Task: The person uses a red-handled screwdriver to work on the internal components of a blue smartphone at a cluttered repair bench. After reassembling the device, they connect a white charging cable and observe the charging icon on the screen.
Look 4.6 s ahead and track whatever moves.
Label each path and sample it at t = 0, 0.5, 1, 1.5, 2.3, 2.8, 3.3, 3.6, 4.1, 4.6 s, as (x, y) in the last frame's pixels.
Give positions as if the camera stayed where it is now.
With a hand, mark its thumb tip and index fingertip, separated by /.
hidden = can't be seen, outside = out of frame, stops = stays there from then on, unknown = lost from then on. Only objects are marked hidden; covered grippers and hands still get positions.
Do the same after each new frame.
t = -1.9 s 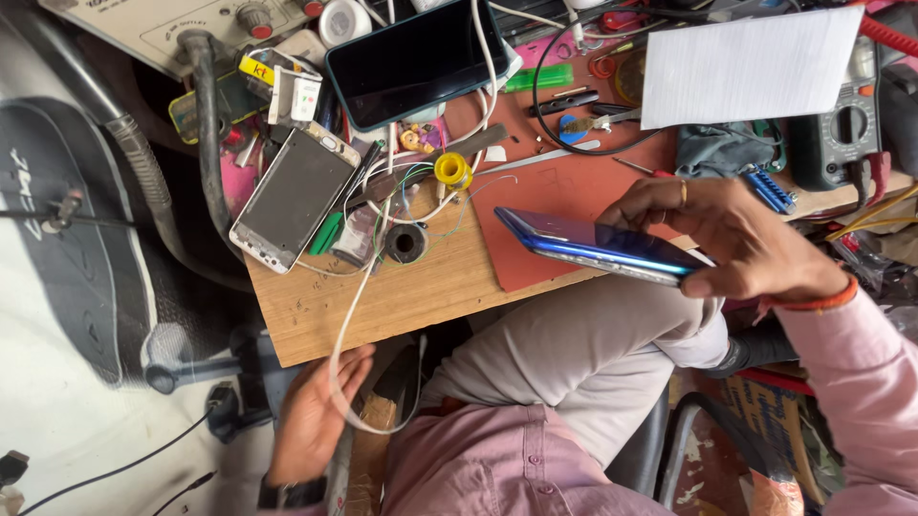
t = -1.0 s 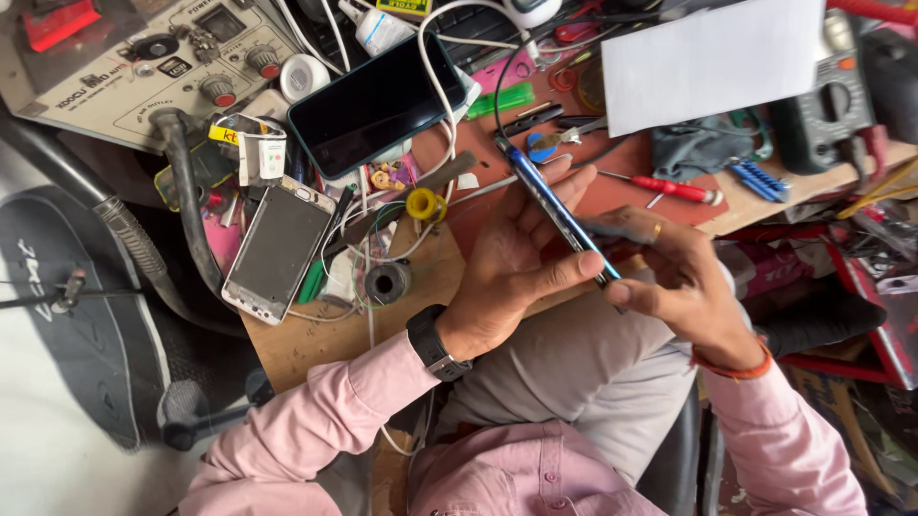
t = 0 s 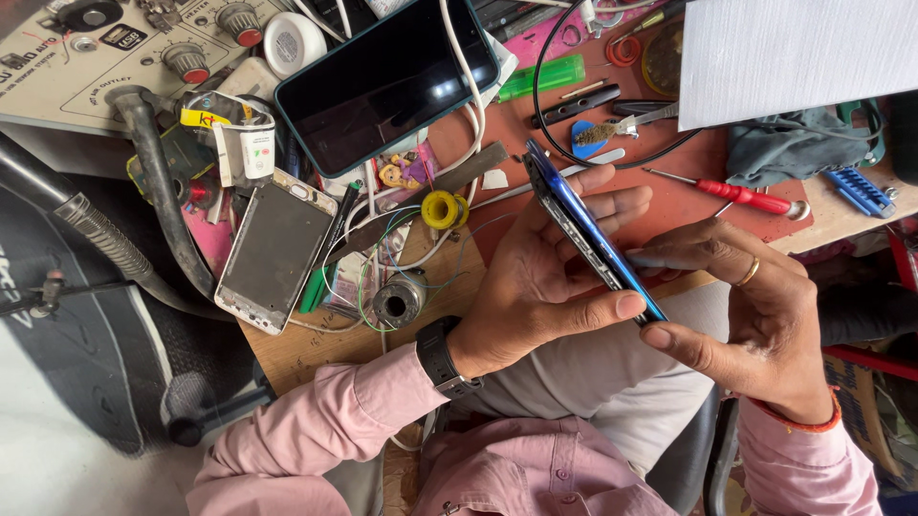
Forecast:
blue smartphone: (594, 234) (601, 244) (592, 236) (597, 234) (599, 231) (609, 222) (606, 231) (601, 235) (619, 193) (618, 246)
left hand: (623, 309)/(607, 174) (631, 319)/(605, 185) (636, 329)/(600, 183) (642, 330)/(601, 174) (644, 327)/(604, 174) (644, 306)/(612, 177) (641, 310)/(617, 149) (628, 300)/(604, 146) (595, 233)/(593, 154) (572, 238)/(584, 173)
right hand: (649, 335)/(654, 259) (657, 273)/(677, 237) (633, 275)/(656, 251) (637, 275)/(663, 254) (640, 266)/(666, 250) (654, 285)/(667, 229) (647, 339)/(645, 251) (630, 335)/(650, 259) (669, 277)/(678, 267) (680, 238)/(690, 180)

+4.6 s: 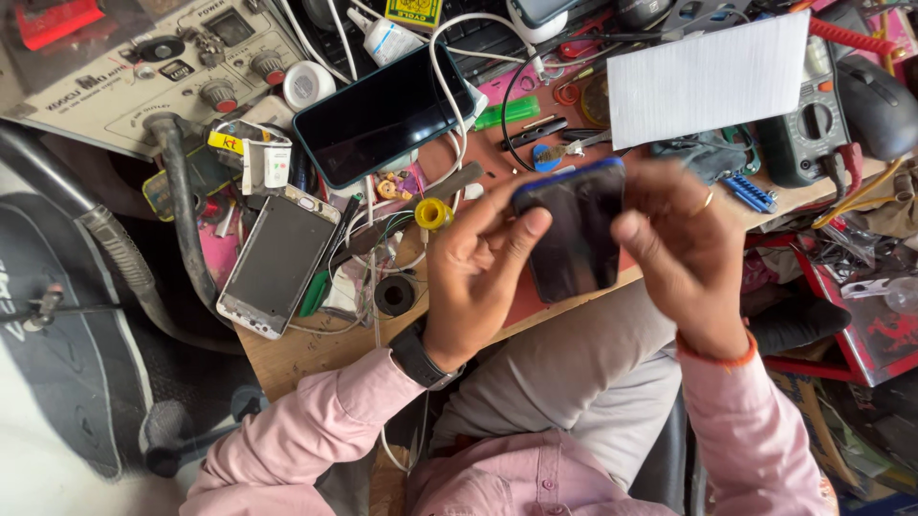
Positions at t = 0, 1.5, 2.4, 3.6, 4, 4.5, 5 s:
blue smartphone: (574, 229) (669, 295) (618, 289) (596, 287) (594, 287) (570, 276) (517, 258)
left hand: (538, 220)/(543, 174) (580, 303)/(605, 269) (597, 328)/(617, 290) (604, 348)/(620, 328) (588, 334)/(603, 305) (538, 283)/(546, 257) (516, 276)/(506, 242)
right hand: (620, 221)/(621, 177) (708, 290)/(752, 269) (660, 309)/(677, 275) (650, 316)/(652, 299) (633, 312)/(638, 283) (574, 275)/(586, 242) (540, 268)/(556, 232)

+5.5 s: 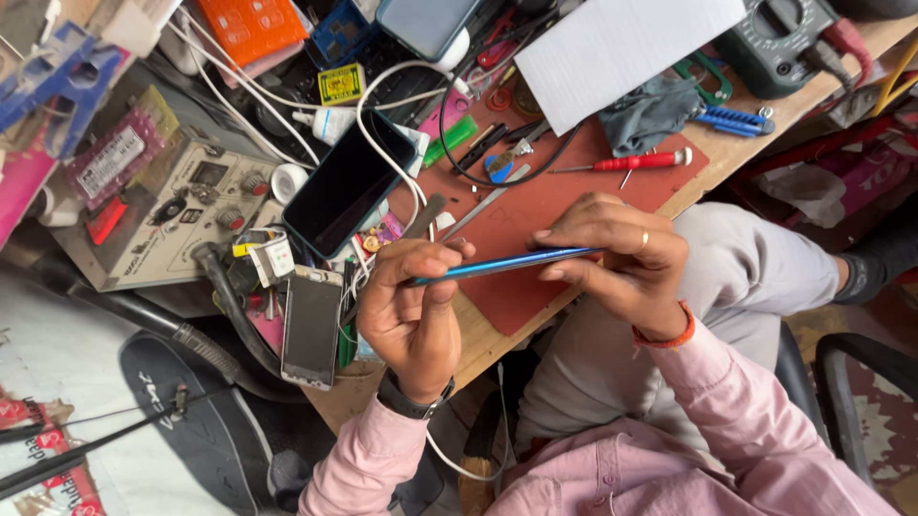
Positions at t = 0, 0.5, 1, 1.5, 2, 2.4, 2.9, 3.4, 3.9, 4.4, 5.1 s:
blue smartphone: (502, 265) (513, 272) (515, 276) (506, 243) (490, 247) (476, 239) (435, 230) (454, 236) (460, 228) (520, 225) (481, 217)
left hand: (451, 277)/(442, 261) (445, 290)/(436, 276) (444, 292)/(428, 273) (508, 275)/(502, 245) (494, 273)/(482, 227) (475, 266)/(471, 219) (454, 277)/(423, 224) (458, 250)/(446, 194) (462, 236)/(450, 185) (533, 254)/(502, 183) (458, 227)/(445, 218)
right hand: (542, 278)/(544, 231) (563, 276)/(569, 236) (589, 271)/(591, 239) (528, 275)/(549, 218) (518, 280)/(541, 231) (546, 281)/(568, 243) (567, 337)/(580, 306) (494, 409)/(503, 405) (479, 397)/(490, 395) (523, 16)/outside (470, 64)/(466, 49)

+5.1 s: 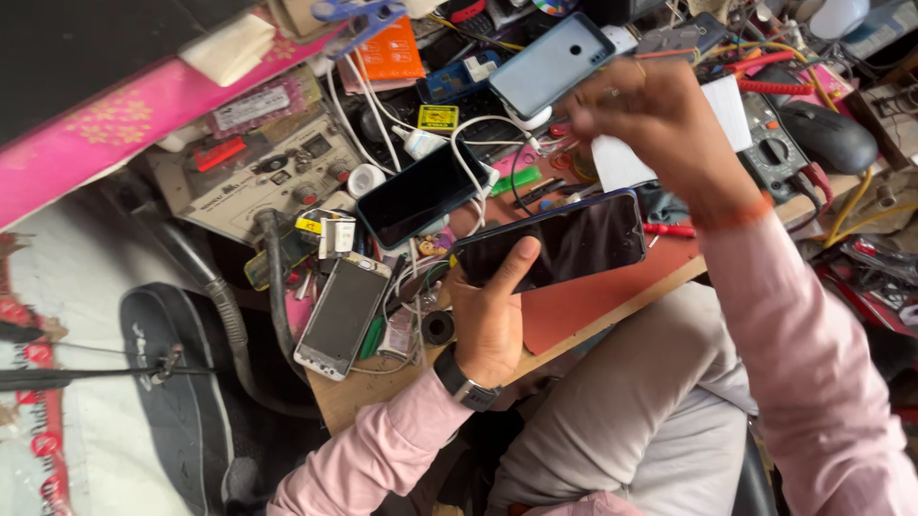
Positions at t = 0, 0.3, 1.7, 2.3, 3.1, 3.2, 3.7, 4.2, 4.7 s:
blue smartphone: (549, 244) (556, 262) (526, 272) (525, 277) (554, 288) (556, 285) (593, 288) (568, 261) (524, 279)
white charging cable: (417, 315) (417, 315) (417, 315) (417, 315) (436, 468) (434, 478) (519, 458) (583, 461) (575, 439)
small SIM card tray: (562, 110) (627, 198) (597, 337) hidden hidden hidden hidden hidden hidden
left hand: (529, 246)/(516, 239) (536, 255)/(512, 245) (517, 253)/(508, 221) (527, 256)/(513, 225) (540, 279)/(554, 254) (551, 281)/(567, 255) (591, 303)/(577, 244) (551, 262)/(537, 243) (507, 247)/(533, 227)
right hand: (576, 126)/(574, 116) (642, 217)/(630, 200) (616, 340)/(610, 319) (593, 336)/(589, 333) (458, 483)/(434, 452) (455, 488)/(443, 465) (659, 495)/(618, 439) (696, 465)/(688, 393) (672, 397)/(701, 377)

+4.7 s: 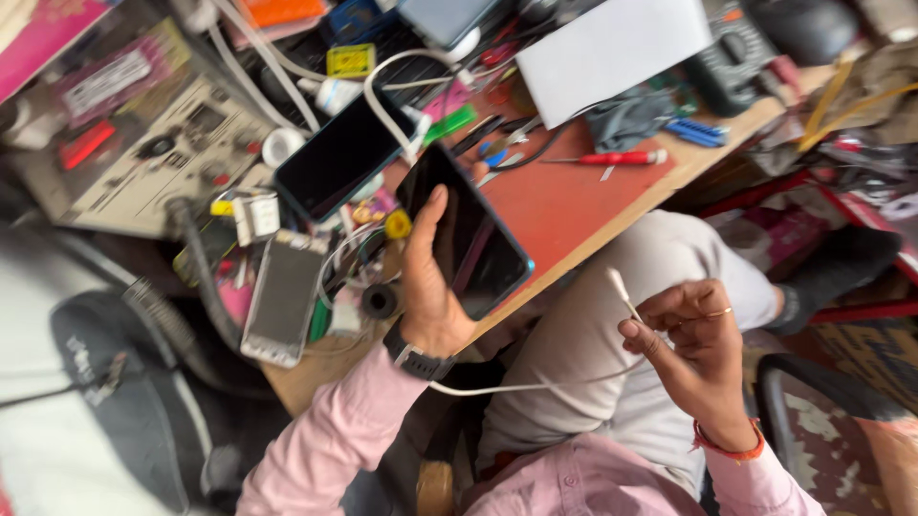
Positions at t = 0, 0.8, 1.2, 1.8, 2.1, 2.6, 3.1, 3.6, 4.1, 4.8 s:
blue smartphone: (465, 229) (454, 232) (453, 234) (452, 234) (438, 228) (430, 236) (442, 234) (463, 225) (466, 196) (468, 199)
white charging cable: (534, 387) (492, 356) (492, 364) (493, 381) (500, 385) (492, 380) (499, 376) (493, 367) (476, 359) (479, 356)
left hand: (438, 198)/(468, 170) (415, 196)/(461, 178) (414, 197)/(461, 178) (412, 197)/(457, 176) (409, 207)/(447, 173) (399, 216)/(443, 188) (386, 210)/(455, 178) (398, 191)/(486, 172) (384, 188)/(495, 146) (387, 194)/(490, 148)
right hand: (634, 329)/(661, 305) (536, 308)/(541, 272) (528, 307)/(528, 274) (539, 307)/(521, 297) (546, 311)/(531, 303) (536, 316)/(520, 304) (544, 306)/(530, 281) (546, 254)/(525, 239) (547, 237)/(533, 212) (552, 242)/(537, 218)

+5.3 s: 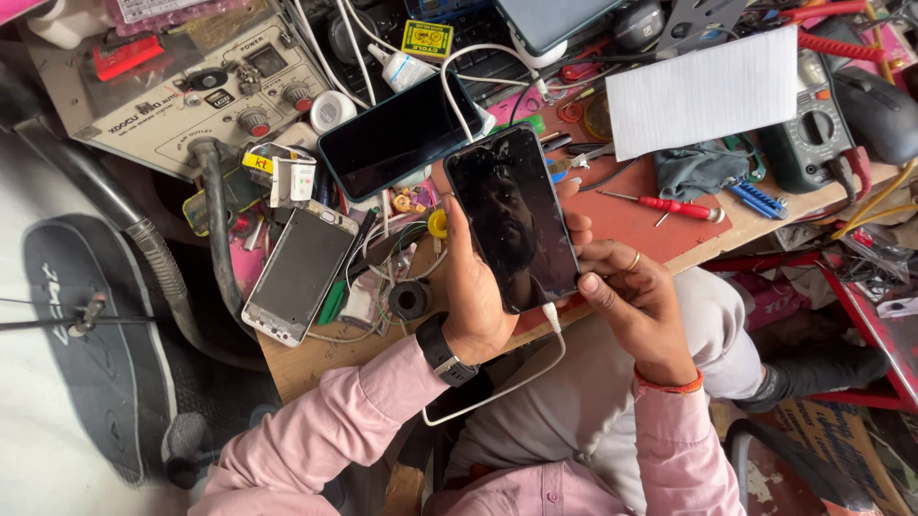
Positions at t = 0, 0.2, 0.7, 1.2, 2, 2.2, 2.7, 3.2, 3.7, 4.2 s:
left hand: (438, 197)/(552, 176) (439, 200)/(552, 182) (441, 200)/(551, 180) (441, 200)/(554, 181) (442, 200)/(562, 184) (443, 199)/(562, 183) (446, 197)/(568, 188) (445, 196)/(568, 186) (447, 195)/(578, 195) (448, 195)/(575, 192)

